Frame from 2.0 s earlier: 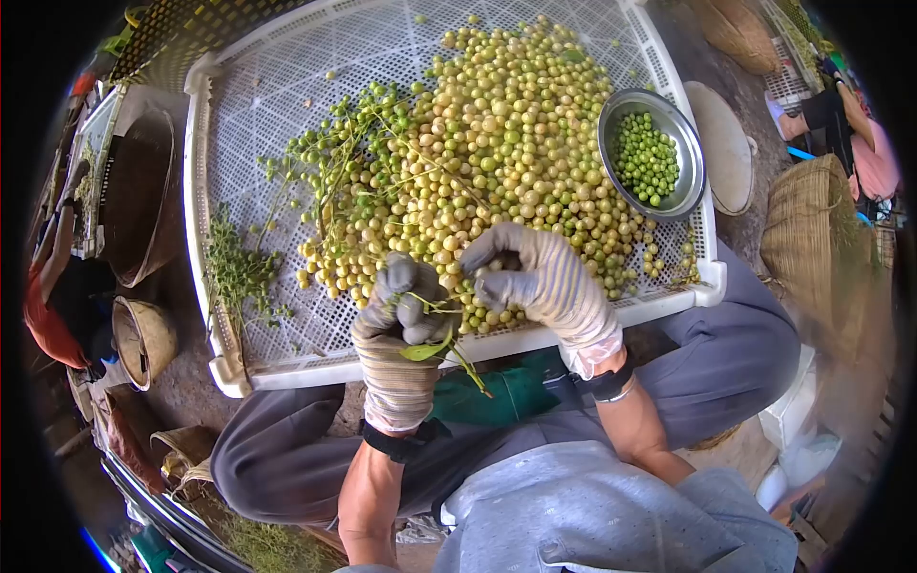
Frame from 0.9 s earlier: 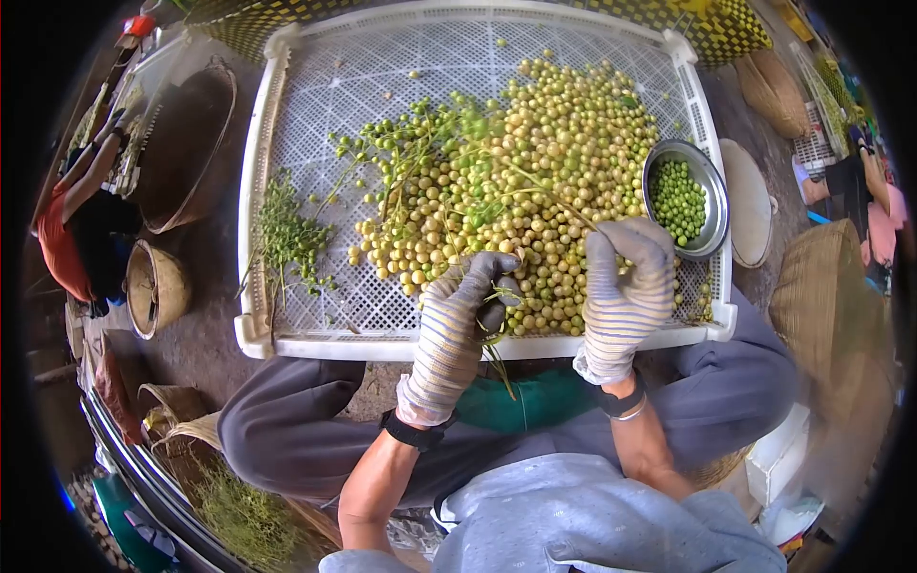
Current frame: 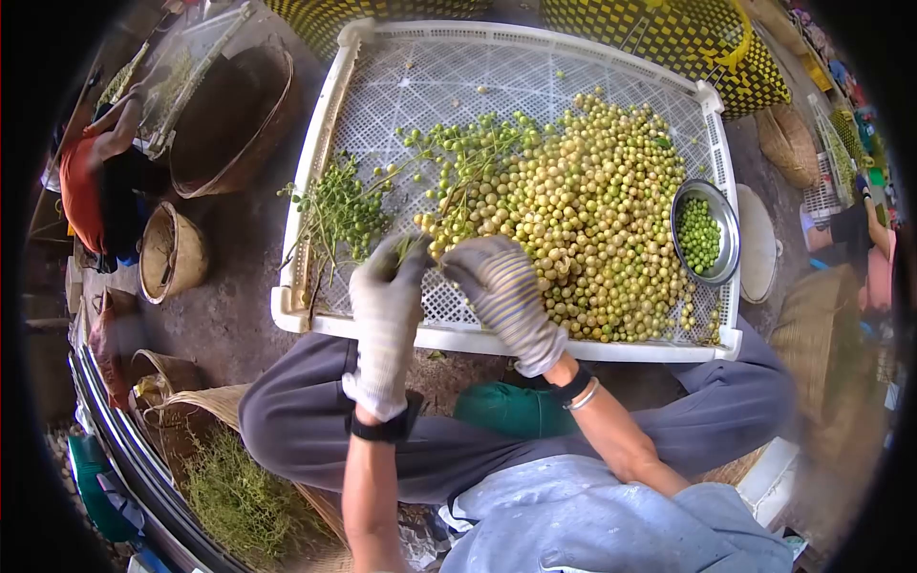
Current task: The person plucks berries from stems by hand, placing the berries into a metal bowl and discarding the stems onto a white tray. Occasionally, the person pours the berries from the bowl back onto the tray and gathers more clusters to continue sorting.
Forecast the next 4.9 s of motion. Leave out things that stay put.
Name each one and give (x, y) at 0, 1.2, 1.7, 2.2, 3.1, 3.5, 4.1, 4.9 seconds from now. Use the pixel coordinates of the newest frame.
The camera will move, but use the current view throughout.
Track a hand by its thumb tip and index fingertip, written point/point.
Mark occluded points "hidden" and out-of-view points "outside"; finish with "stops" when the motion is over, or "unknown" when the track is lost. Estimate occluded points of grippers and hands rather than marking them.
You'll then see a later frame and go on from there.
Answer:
bunch of stripped stems: (408, 286) (527, 341) (501, 359) (515, 358) (493, 353) (507, 323) (523, 288) (552, 298)
long sprig with tiny green berries: (358, 218) (383, 202) (383, 202) (383, 202) (383, 202) hidden hidden hidden
branching sprig of yellow-green berries: (480, 158) (522, 251) (515, 255) (585, 290) (555, 273) (373, 188) (373, 188) hidden
left hand: (420, 242)/(419, 231) (550, 304)/(544, 286) (515, 312)/(516, 292) (539, 334)/(541, 315) (506, 316)/(508, 305) (300, 250)/(298, 209) (517, 244)/(529, 241) (573, 292)/(574, 284)
right hand: (450, 273)/(451, 260) (551, 289)/(540, 262) (567, 240)/(557, 217) (636, 253)/(570, 228) (605, 259)/(576, 247) (612, 243)/(597, 234) (563, 212)/(548, 198) (583, 311)/(575, 246)

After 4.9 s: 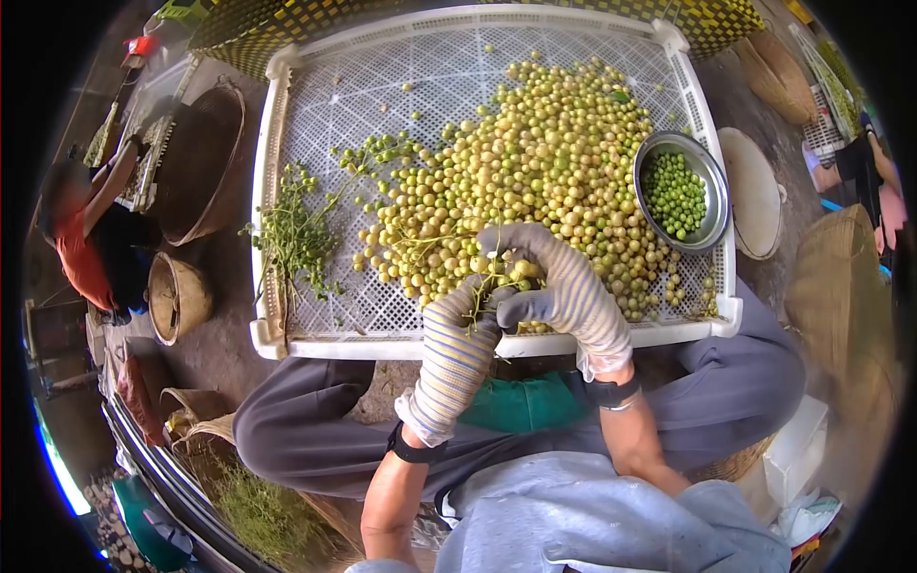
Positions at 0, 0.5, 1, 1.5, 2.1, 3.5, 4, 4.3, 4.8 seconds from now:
bunch of stripped stems: (480, 304) (483, 297) (479, 298) (480, 301) (496, 340) (469, 328) (485, 321) (484, 316) (478, 315)
thin stem with yellow berries: (430, 239) (430, 239) (430, 239) (430, 239) (430, 239) (459, 273) (494, 273) (505, 263) (497, 265)
left hand: (502, 294)/(505, 284) (507, 282)/(517, 284) (497, 278)/(503, 285) (498, 281)/(503, 285) (501, 322)/(518, 317) (468, 276)/(478, 281) (507, 285)/(509, 289) (499, 285)/(504, 285) (501, 282)/(499, 283)
right hand: (496, 322)/(489, 246) (518, 277)/(502, 258) (507, 276)/(506, 264) (503, 276)/(502, 265) (525, 281)/(492, 274) (482, 328)/(494, 242) (503, 276)/(498, 270) (515, 252)/(503, 252) (505, 263)/(504, 262)

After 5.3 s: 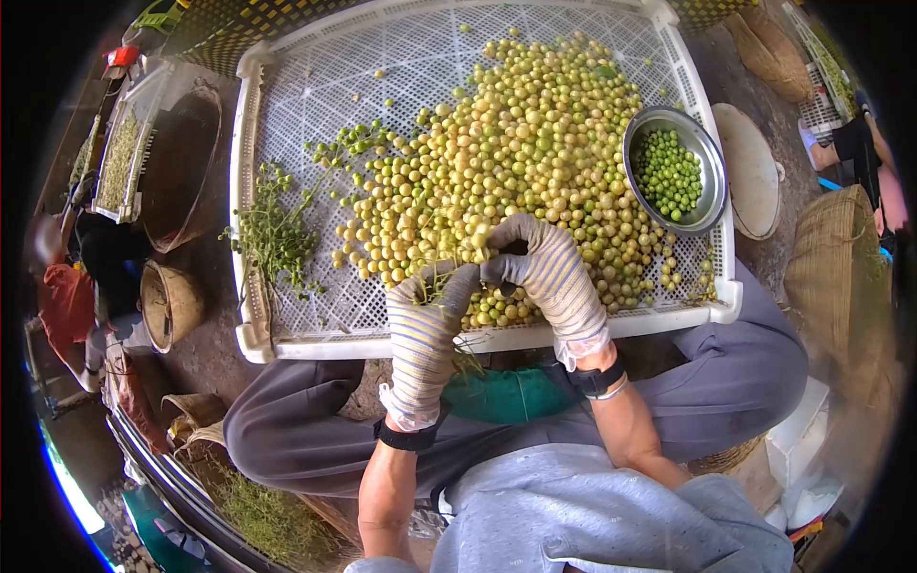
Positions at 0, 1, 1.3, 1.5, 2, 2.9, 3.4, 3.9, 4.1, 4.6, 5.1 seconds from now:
bunch of stripped stems: (451, 312) (453, 313) (462, 326) (458, 326) (467, 321) (454, 321) (458, 326) (405, 310) (440, 299) hidden hidden
thin stem with yellow berries: (466, 261) (471, 265) (488, 280) (487, 284) (489, 294) (471, 283) (462, 286) hidden hidden hidden hidden
left hand: (471, 276)/(473, 274) (471, 269)/(481, 277) (471, 265)/(482, 285) (471, 274)/(487, 292) (495, 289)/(505, 299) (458, 262)/(478, 269) (453, 271)/(461, 276) (370, 216)/(403, 208) (366, 213)/(403, 201) (190, 521)/(173, 522) (348, 288)/(343, 264)
right hand: (480, 262)/(480, 248) (482, 260)/(470, 248) (501, 240)/(482, 249) (506, 229)/(476, 231) (489, 269)/(480, 260) (503, 238)/(479, 236) (469, 278)/(463, 262) (553, 190)/(561, 161) (528, 214)/(521, 200) (566, 190)/(560, 179) (543, 208)/(539, 196)

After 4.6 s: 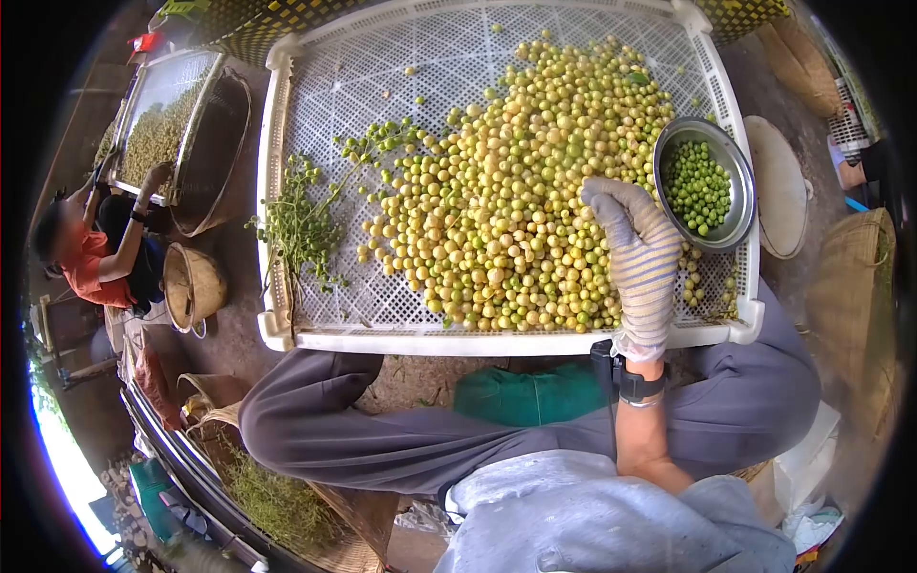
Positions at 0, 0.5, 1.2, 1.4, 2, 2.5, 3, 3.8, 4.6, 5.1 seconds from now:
cluster of green berries: (380, 143) (380, 143) (380, 143) (380, 143) (380, 143) (383, 141) (423, 153) (461, 283) (469, 329) (468, 329)
left hand: (197, 499)/(180, 499) (371, 286)/(367, 263) (441, 207)/(439, 209) (410, 237)/(415, 234) (225, 390)/(234, 404) (343, 174)/(346, 168) (401, 176)/(418, 181) (436, 289)/(457, 311) (465, 338)/(460, 367) (448, 345)/(461, 355)
right hand: (594, 200)/(589, 189) (570, 217)/(566, 205) (582, 211)/(578, 199) (561, 220)/(557, 211) (558, 220)/(550, 210) (595, 208)/(586, 200) (584, 214)/(575, 206) (606, 227)/(564, 227) (506, 303)/(493, 279) (502, 301)/(489, 279)

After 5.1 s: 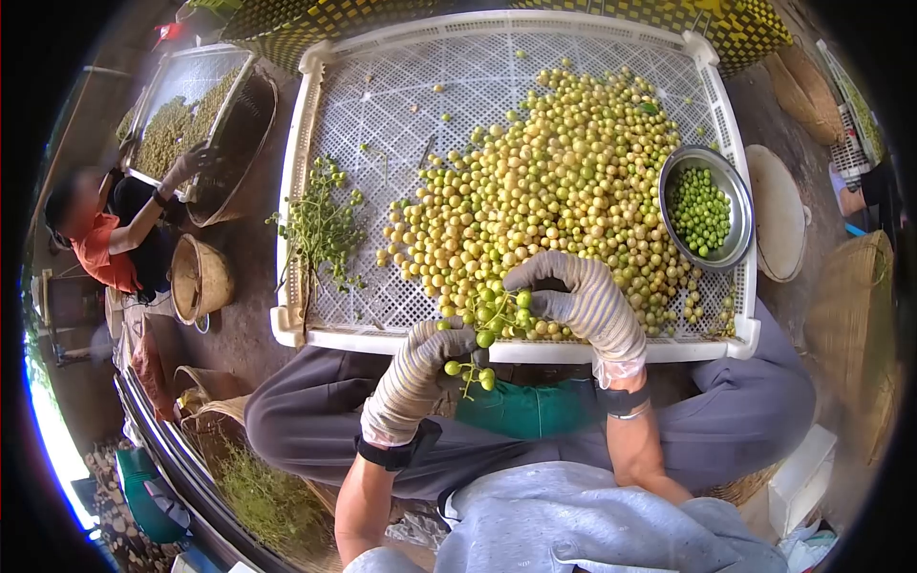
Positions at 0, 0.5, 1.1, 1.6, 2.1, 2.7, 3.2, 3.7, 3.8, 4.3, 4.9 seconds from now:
cluster of green berries: (484, 329) (306, 227) stops
left hand: (466, 342)/(477, 353) (309, 262)/(307, 257) (380, 194)/(380, 187) (420, 194)/(425, 189) (473, 277)/(471, 272) (461, 407)/(459, 375) (461, 133)/(462, 123) (468, 142)/(463, 141) (473, 150)/(471, 149) (472, 139)/(465, 131) (534, 302)/(545, 286)
right hand: (519, 303)/(508, 282) (609, 200)/(606, 181) (600, 214)/(595, 203) (575, 214)/(568, 200) (502, 277)/(491, 264) (561, 231)/(556, 215) (591, 219)/(588, 209) (594, 217)/(588, 207) (589, 217)/(584, 205) (564, 229)/(560, 217) (558, 248)/(548, 253)

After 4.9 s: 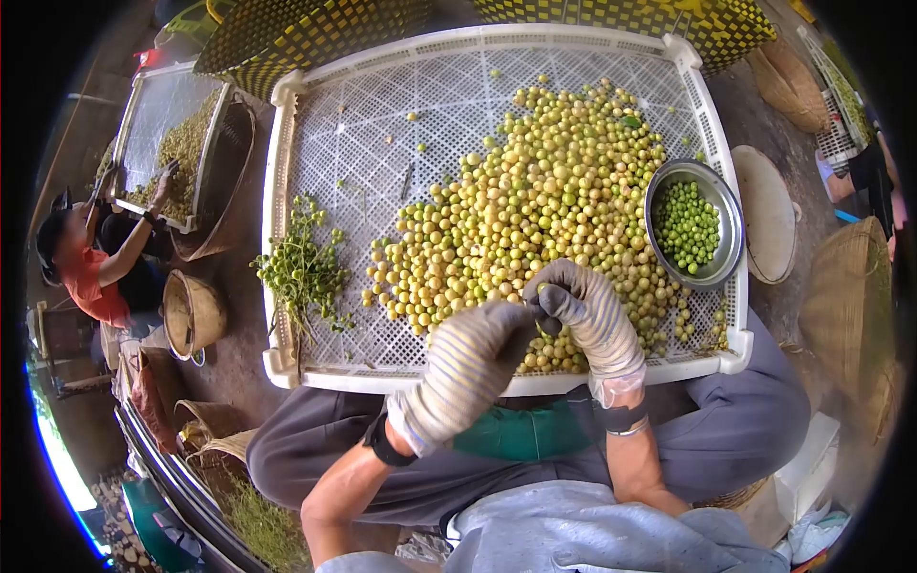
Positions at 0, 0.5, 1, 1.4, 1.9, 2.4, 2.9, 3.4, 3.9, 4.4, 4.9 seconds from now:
left hand: (520, 344)/(530, 328) (371, 209)/(358, 217) (358, 212)/(355, 208) (360, 201)/(352, 198) (281, 237)/(276, 238) (334, 274)/(280, 244) (369, 204)/(357, 202) (359, 281)/(362, 286) (470, 349)/(471, 339) (489, 432)/(486, 421) (331, 317)/(251, 285)
right hand: (540, 293)/(531, 294) (565, 260)/(568, 239) (557, 266)/(557, 249) (547, 272)/(548, 257) (561, 263)/(559, 250) (564, 261)/(561, 251) (565, 266)/(562, 254) (537, 282)/(534, 265) (482, 351)/(483, 337) (701, 238)/(707, 228) (666, 238)/(674, 220)

